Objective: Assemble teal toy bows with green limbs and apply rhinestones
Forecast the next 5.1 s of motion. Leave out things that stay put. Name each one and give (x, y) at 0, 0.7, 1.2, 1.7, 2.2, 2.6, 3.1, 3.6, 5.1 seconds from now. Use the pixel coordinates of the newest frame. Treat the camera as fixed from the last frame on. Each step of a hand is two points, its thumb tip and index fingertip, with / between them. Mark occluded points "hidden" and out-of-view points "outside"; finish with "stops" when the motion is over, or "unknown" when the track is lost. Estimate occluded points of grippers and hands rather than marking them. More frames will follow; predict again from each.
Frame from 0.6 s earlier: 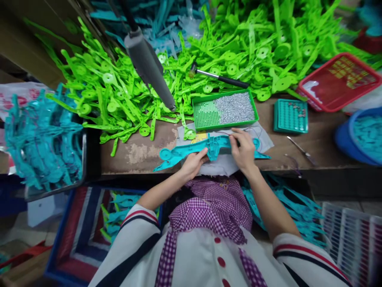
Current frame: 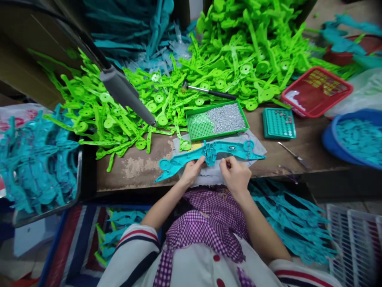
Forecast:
thin purple wire: (246, 150) (250, 150) (246, 147) (245, 147) (245, 147) (244, 147) (246, 143) stops
left hand: (207, 154)/(208, 155) (210, 162)/(207, 157) (209, 161)/(208, 155) (210, 162)/(208, 156) (211, 163)/(208, 156) (210, 164)/(208, 157) (210, 164)/(211, 154) (208, 172)/(208, 170) (199, 159)/(197, 162)
right hand: (223, 159)/(223, 164) (220, 159)/(217, 162) (218, 153)/(218, 152) (215, 154)/(214, 154) (215, 152)/(213, 151) (214, 152)/(213, 152) (213, 154)/(212, 156) (212, 153)/(211, 157) (214, 151)/(211, 149)

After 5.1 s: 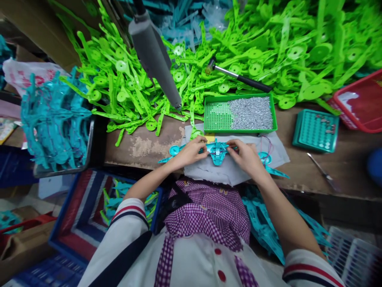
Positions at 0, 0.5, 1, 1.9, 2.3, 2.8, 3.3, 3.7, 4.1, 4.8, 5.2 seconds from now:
thin purple wire: (266, 143) (264, 143) (263, 142) (179, 145) (162, 155) (244, 159) (245, 155) (245, 154) (256, 149) (226, 141) (227, 142)
left hand: (208, 153)/(206, 155) (201, 153)/(200, 155) (198, 153)/(197, 154) (160, 140)/(158, 145) (146, 152)/(145, 154) (230, 155)/(226, 151) (228, 151)/(227, 150) (223, 152)/(221, 151) (220, 151)/(220, 150) (223, 147)/(222, 148) (231, 148)/(227, 145)
right hand: (227, 148)/(224, 144) (223, 150)/(219, 147) (223, 150)/(220, 147) (238, 158)/(254, 140) (238, 158)/(251, 142) (261, 170)/(267, 164) (266, 172)/(264, 170) (270, 168)/(269, 167) (293, 144)/(295, 140) (229, 139)/(226, 136) (227, 144)/(225, 141)

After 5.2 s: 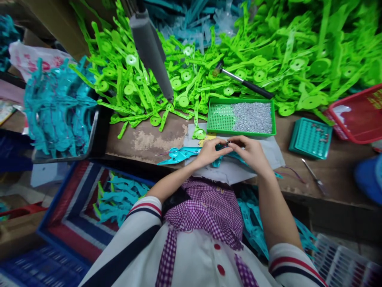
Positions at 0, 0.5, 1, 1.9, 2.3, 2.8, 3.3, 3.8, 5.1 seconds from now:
thin purple wire: (229, 143) (228, 149) (228, 145) (222, 144) (223, 145) (222, 145) (225, 146) (223, 145) (222, 149)
left hand: (232, 149)/(228, 145) (227, 144)/(227, 145) (228, 149)/(228, 149) (219, 141)/(219, 137) (220, 142)/(220, 137) (219, 142)/(220, 134) (225, 148)/(226, 147) (219, 145)/(224, 137) (188, 157)/(191, 152)
right hand: (229, 144)/(227, 141) (229, 154)/(226, 150) (230, 148)/(226, 146) (225, 145)/(223, 146) (226, 146)/(224, 148) (225, 147)/(223, 148) (244, 120)/(235, 114) (226, 146)/(223, 145) (249, 172)/(250, 166)

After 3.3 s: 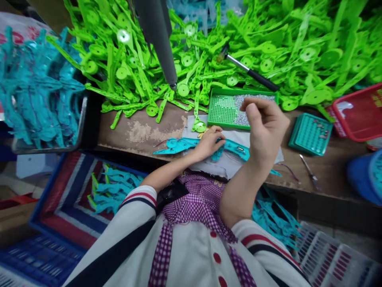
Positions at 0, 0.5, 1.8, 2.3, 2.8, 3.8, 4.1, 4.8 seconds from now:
teal toy bow body: (218, 148) (217, 149) (216, 149) (211, 148) (212, 146) (212, 144) (219, 139) (216, 142)
thin purple wire: (226, 140) (223, 139) (223, 143) (219, 141) (220, 140) (174, 134) (177, 132) (177, 132)
left hand: (225, 142)/(226, 141) (219, 139)/(224, 131) (187, 150)/(190, 145) (174, 155)/(174, 139) (175, 138)/(177, 137) (166, 138)/(166, 137) (166, 138)/(162, 132) (164, 138)/(162, 132)
right hand: (252, 113)/(241, 105) (227, 140)/(223, 139) (247, 167)/(249, 161) (247, 166)/(245, 163) (256, 149)/(256, 144) (217, 148)/(217, 143) (199, 127)/(201, 131) (201, 128)/(203, 132)

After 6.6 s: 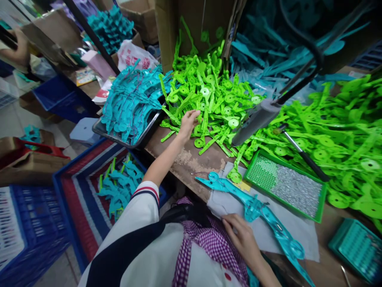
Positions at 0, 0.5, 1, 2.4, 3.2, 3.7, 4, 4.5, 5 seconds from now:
teal toy bow body: (253, 206) (253, 206) (253, 206) (249, 201) (250, 202) (253, 202) (248, 200) (241, 196) (241, 192)
green limb with round hub: hidden hidden (217, 179) (221, 163) (213, 167) (213, 169) (207, 162) stops
left hand: (199, 112)/(197, 112) (199, 144)/(201, 136) (214, 197)/(217, 185) (211, 191)/(209, 192) (206, 185)/(205, 177) (207, 183)/(203, 175) (202, 178)/(197, 171) (195, 175)/(190, 168) (194, 174)/(189, 164)
right hand: (225, 222)/(220, 219) (224, 221)/(219, 217) (215, 200)/(218, 182) (223, 177)/(221, 164) (214, 180)/(215, 170) (216, 182)/(216, 171) (207, 161)/(202, 152) (263, 219)/(260, 207) (319, 213)/(309, 209)

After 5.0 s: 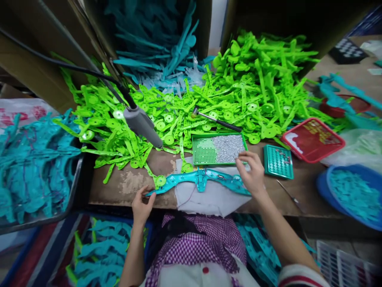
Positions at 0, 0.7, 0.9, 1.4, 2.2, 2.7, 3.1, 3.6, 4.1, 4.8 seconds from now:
green limb with round hub: hidden hidden hidden hidden (277, 172) (274, 193) (258, 184) (252, 173) (245, 178) (246, 181)
thin purple wire: (189, 198) (189, 198) (189, 198) (189, 198) (193, 190) hidden hidden hidden hidden hidden
left hand: (154, 194)/(147, 187) (142, 195)/(140, 193) (144, 195)/(143, 193) (147, 193)/(145, 192) (190, 193)/(190, 189) (235, 176)/(234, 178) (226, 195)/(230, 196) (247, 195)/(247, 195) (230, 202)/(235, 205) (229, 195)/(237, 196)
right hand: (239, 162)/(236, 162) (217, 107)/(217, 100) (220, 105)/(221, 103) (217, 86)/(219, 91) (292, 181)/(290, 180) (295, 209)/(291, 204) (263, 198)/(264, 193) (251, 184)/(253, 181) (241, 192)/(246, 193) (241, 189)/(238, 180)

